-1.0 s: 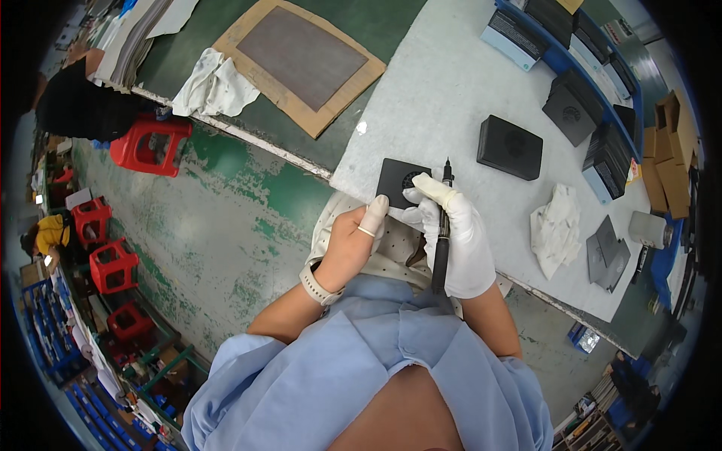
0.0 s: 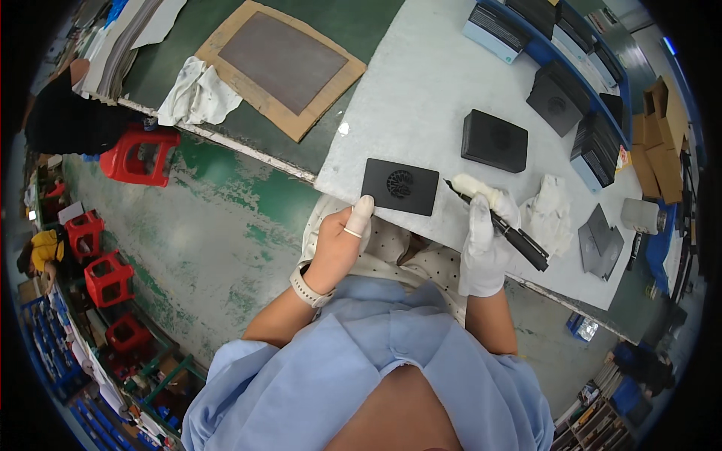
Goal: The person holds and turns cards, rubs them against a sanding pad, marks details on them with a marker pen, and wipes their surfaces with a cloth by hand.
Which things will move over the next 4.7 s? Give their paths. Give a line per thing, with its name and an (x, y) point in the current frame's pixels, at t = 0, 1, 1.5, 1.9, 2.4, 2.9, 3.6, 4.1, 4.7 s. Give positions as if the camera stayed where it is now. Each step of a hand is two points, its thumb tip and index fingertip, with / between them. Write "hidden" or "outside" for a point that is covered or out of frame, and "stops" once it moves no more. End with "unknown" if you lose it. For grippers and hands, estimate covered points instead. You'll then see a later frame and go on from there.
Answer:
black marker pen: (500, 224) (491, 231) (491, 217) (455, 250) (440, 284) (415, 287) (416, 259) (446, 258) hidden
left hand: (368, 199)/(366, 237) (369, 200)/(366, 239) (384, 243)/(373, 255) (423, 293)/(406, 273) (416, 285)/(399, 285) (390, 265)/(390, 275) (361, 236)/(380, 241) (424, 254)/(409, 252) (418, 241)/(400, 235)
right hand: (474, 198)/(466, 183) (445, 222)/(456, 209) (460, 212)/(459, 207) (420, 254)/(422, 249) (463, 281)/(475, 278) (423, 290)/(440, 279) (435, 264)/(445, 259) (441, 269)/(442, 252) (411, 253)/(406, 236)

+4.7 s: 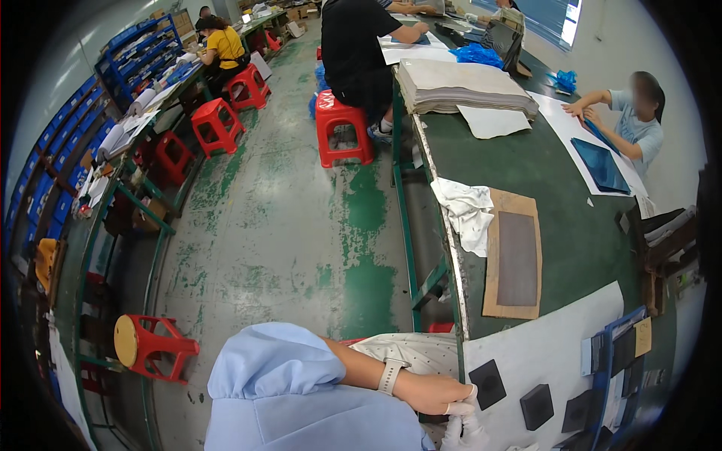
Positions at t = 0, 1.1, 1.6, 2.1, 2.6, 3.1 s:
black marker pen: hidden (468, 395) (513, 349) stops
left hand: (473, 412)/(459, 401) (456, 382)/(453, 371) (491, 364)/(518, 326) (452, 383)/(506, 336) stops
right hand: (460, 414)/(464, 404) (484, 427)/(502, 417) (486, 419)/(506, 409) (491, 411)/(511, 403) (471, 413)/(484, 404) (466, 406)/(484, 396)

